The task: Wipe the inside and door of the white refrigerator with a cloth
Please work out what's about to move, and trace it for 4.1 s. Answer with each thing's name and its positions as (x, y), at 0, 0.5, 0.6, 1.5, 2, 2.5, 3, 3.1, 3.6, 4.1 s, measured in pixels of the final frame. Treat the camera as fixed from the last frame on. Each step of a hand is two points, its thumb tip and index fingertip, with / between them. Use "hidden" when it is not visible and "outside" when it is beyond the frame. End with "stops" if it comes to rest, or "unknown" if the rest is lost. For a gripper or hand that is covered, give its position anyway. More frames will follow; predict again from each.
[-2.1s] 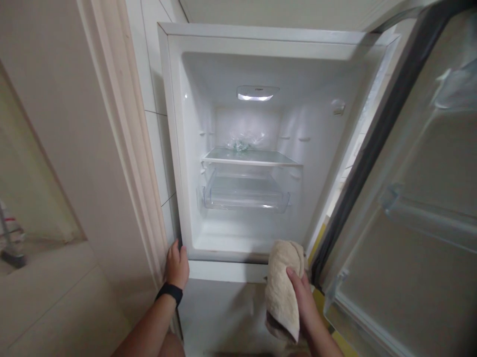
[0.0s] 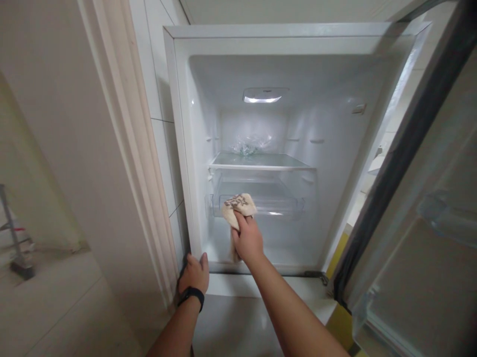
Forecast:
beige cleaning cloth: (238, 214) (275, 231) (285, 248) (292, 304) (286, 317) (302, 322) (301, 319) (298, 304) (256, 304) (282, 297)
right hand: (236, 229)/(235, 212) (277, 238)/(275, 221) (285, 248)/(284, 234) (292, 305)/(282, 279) (292, 322)/(275, 292) (297, 306)/(289, 283) (301, 295)/(298, 279) (297, 290)/(296, 274) (261, 298)/(256, 280) (283, 282)/(278, 269)

